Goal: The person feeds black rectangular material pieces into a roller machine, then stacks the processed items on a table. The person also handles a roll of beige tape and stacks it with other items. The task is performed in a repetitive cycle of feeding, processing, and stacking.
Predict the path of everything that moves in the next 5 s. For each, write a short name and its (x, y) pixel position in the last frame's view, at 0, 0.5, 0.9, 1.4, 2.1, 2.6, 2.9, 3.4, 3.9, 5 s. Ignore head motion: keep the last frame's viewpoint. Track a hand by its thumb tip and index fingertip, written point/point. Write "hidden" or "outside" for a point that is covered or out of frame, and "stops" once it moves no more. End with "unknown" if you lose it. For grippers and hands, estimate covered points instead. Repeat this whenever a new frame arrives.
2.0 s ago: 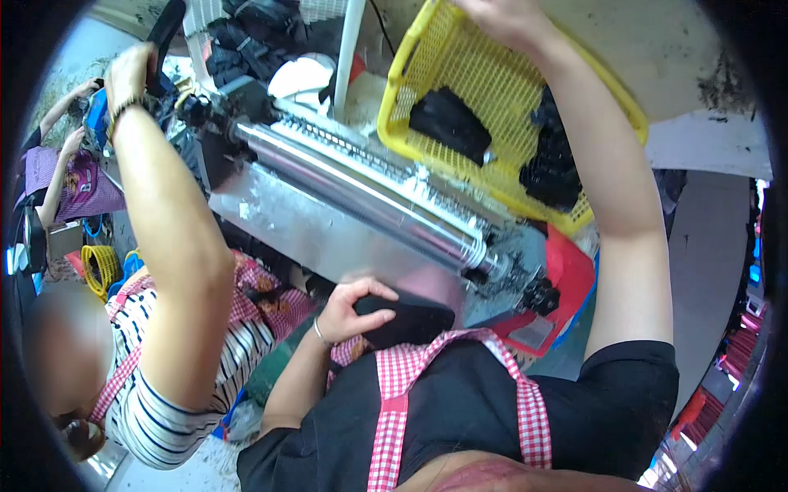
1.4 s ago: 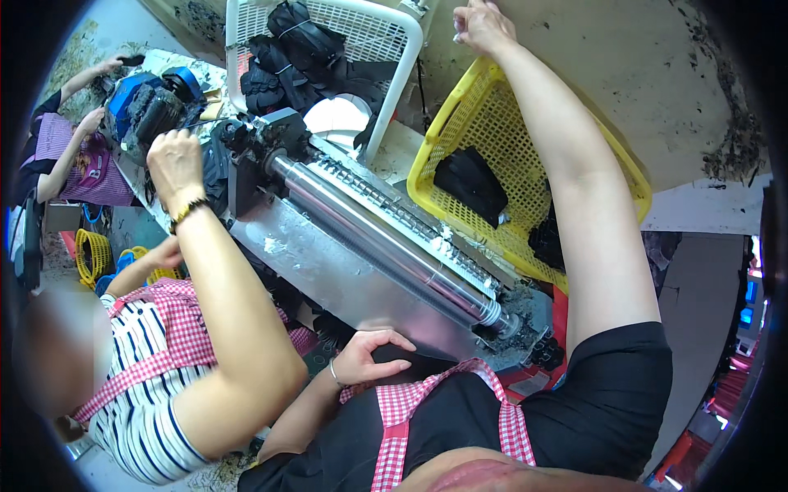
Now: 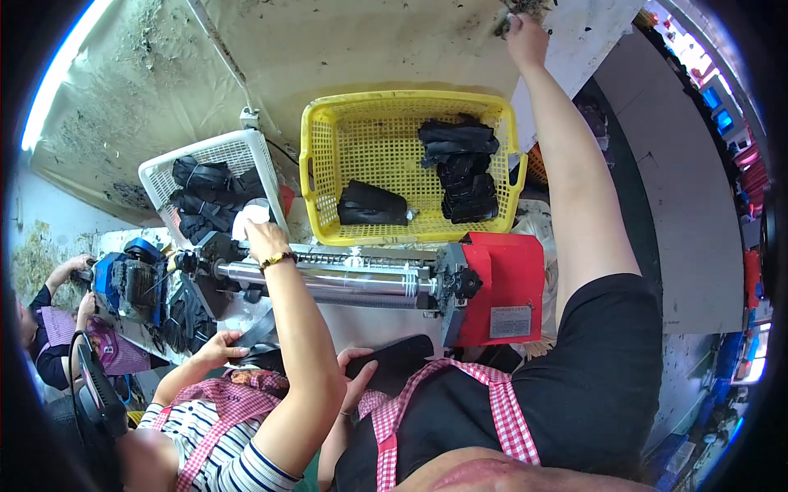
bunch of black rounded strips: (394, 362) (393, 350) (354, 344) (354, 341) (365, 341) (364, 332) (367, 349) (357, 348) (381, 348) (351, 253)
left hand: (374, 365)/(369, 355) (347, 360)/(337, 356) (328, 327)/(330, 331) (330, 321)/(324, 325) (334, 329)/(333, 330) (340, 338)/(342, 315) (343, 337)/(337, 328) (341, 326)/(337, 332) (356, 334)/(351, 333) (342, 329)/(335, 330)
right hand: (499, 17)/(511, 17) (477, 40)/(484, 41) (346, 244)/(355, 249) (350, 254)/(354, 261) (352, 261)/(366, 262) (352, 258)/(362, 265) (355, 263)/(363, 263) (351, 263)/(357, 267) (366, 258)/(370, 258) (359, 268)/(361, 266)

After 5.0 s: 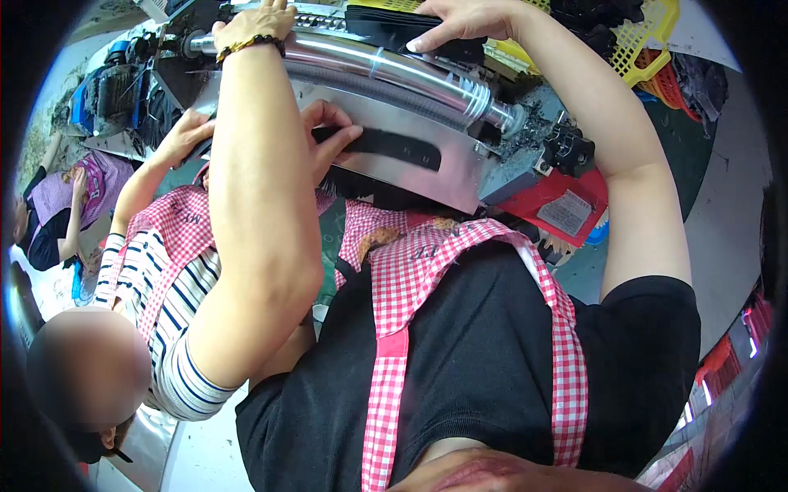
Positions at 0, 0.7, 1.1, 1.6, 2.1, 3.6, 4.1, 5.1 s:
bunch of black rounded strips: (406, 30) outside outside outside outside hidden hidden hidden
left hand: (357, 126)/(347, 125) (334, 121)/(327, 119) (336, 143)/(330, 140) (337, 148)/(329, 147) outside (627, 259)/(641, 224) (495, 266)/(524, 253) (404, 143)/(403, 124)
right hand: (412, 51)/(414, 50) outside outside outside outside (593, 336)/(633, 263) (550, 308)/(542, 249) (442, 187)/(435, 183)

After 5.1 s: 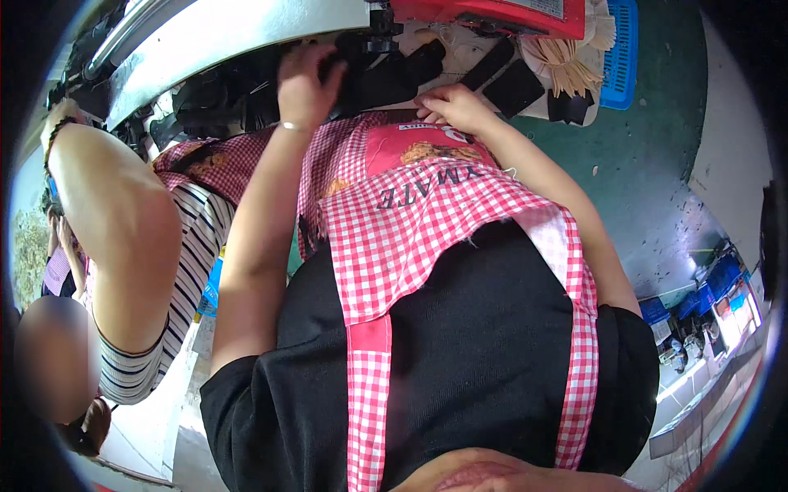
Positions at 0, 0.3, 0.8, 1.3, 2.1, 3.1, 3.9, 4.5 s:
bunch of black rectangular strips: (388, 80) (388, 80) (388, 80) (388, 80) (364, 78) (389, 17) (448, 68) (451, 63)
small beige piece: (426, 37) (426, 37) (426, 37) (426, 37) (434, 87) (501, 47) (508, 46) (513, 46)
left hand: (346, 68)/(333, 47) (371, 111)/(367, 69) (370, 97)/(377, 76) (375, 103)/(379, 68) (384, 111)/(398, 101) (410, 37)/(450, 40) (472, 79)/(491, 64) (457, 81)/(444, 82)
right hand: (422, 102)/(415, 102) (418, 113)/(405, 101) (437, 110)/(422, 97) (440, 103)/(429, 89) (490, 60)/(476, 37) (521, 51)/(502, 30) (522, 39)/(502, 2) (522, 81)/(531, 74)

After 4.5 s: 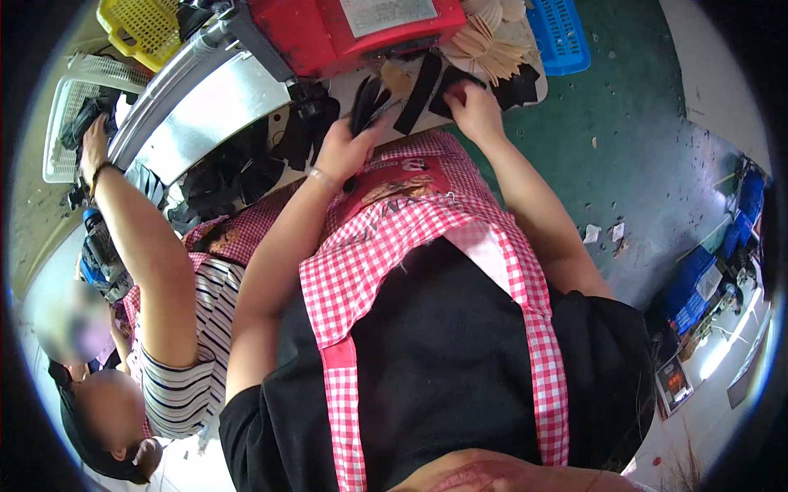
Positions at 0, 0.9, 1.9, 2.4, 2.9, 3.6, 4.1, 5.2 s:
bunch of black rectangular strips: (362, 117) (419, 104) (219, 172) (216, 171) (231, 163) (225, 149) (182, 171) (215, 173)
left hand: (380, 126)/(373, 129) (416, 128)/(400, 100) (208, 192)/(205, 185) (198, 181)/(202, 182) (211, 183)/(210, 176) (187, 181)/(160, 184) (165, 200)/(153, 188) (187, 185)/(190, 183)
right hand: (446, 97)/(454, 86) (424, 88)/(419, 80) (176, 137)/(159, 116) (133, 148)/(125, 104) (153, 120)/(163, 74) (122, 34)/(145, 14) (184, 72)/(194, 60) (176, 79)/(186, 74)

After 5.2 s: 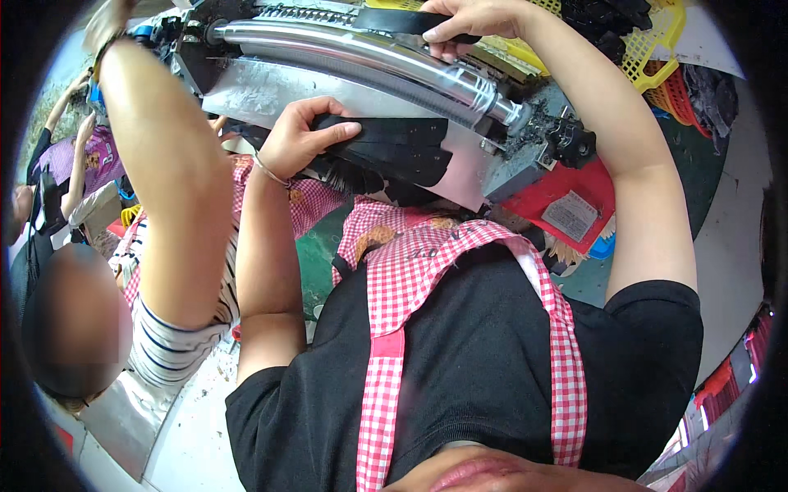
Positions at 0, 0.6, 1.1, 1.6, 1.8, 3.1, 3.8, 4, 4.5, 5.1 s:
bunch of black rectangular strips: (388, 145) (388, 146) (392, 137) (388, 141) (394, 146) (379, 140) (402, 17) (404, 23) (426, 23) (436, 27)
left hand: (357, 129)/(352, 125) (356, 123)/(346, 129) (351, 127)/(354, 111) (337, 123)/(352, 106) (353, 128)/(362, 112) (357, 117)/(349, 119) (354, 122)/(343, 124) (365, 121)/(354, 117) (346, 139)/(349, 123) (350, 131)/(345, 121)
right hand: (426, 43)/(430, 46) (424, 45)/(423, 47) (417, 41)/(421, 48) (426, 44)/(423, 40) (426, 48)/(417, 42) (421, 46)/(415, 42) (425, 25)/(406, 18) (416, 38)/(395, 27) (418, 41)/(419, 38) (434, 56)/(432, 44)

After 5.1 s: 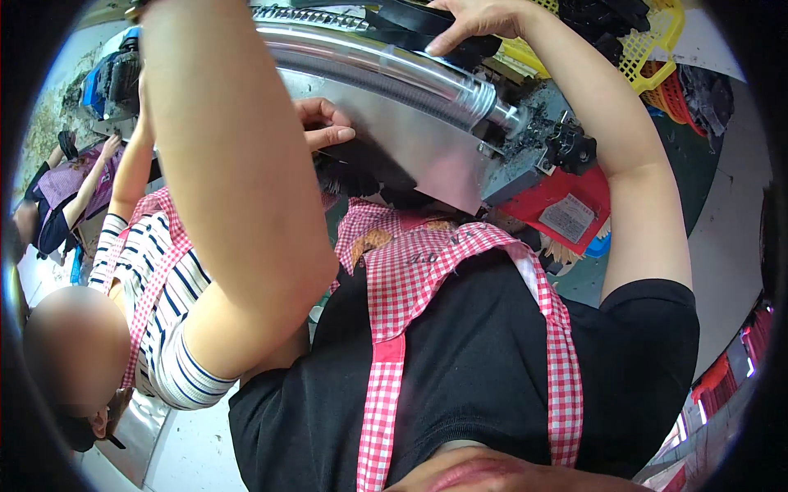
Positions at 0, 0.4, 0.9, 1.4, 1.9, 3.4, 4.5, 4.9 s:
bunch of black rectangular strips: (431, 30) (419, 25) outside outside hidden hidden hidden hidden
stack of black strips: hidden hidden hidden hidden (416, 197) (420, 174) (410, 191) (415, 193)
left hand: (347, 137)/(342, 127) (351, 112)/(339, 102) (331, 143)/(318, 140) (343, 165)/(335, 162) (340, 199)/(340, 196) (412, 172)/(415, 166) (407, 189)/(422, 190) (419, 206)/(428, 207)
right hand: (430, 58)/(427, 46) (429, 43)/(416, 37) outside (615, 5)/outside (719, 125)/(722, 117) (436, 180)/(433, 175) (423, 180)/(424, 172) (432, 183)/(431, 180)

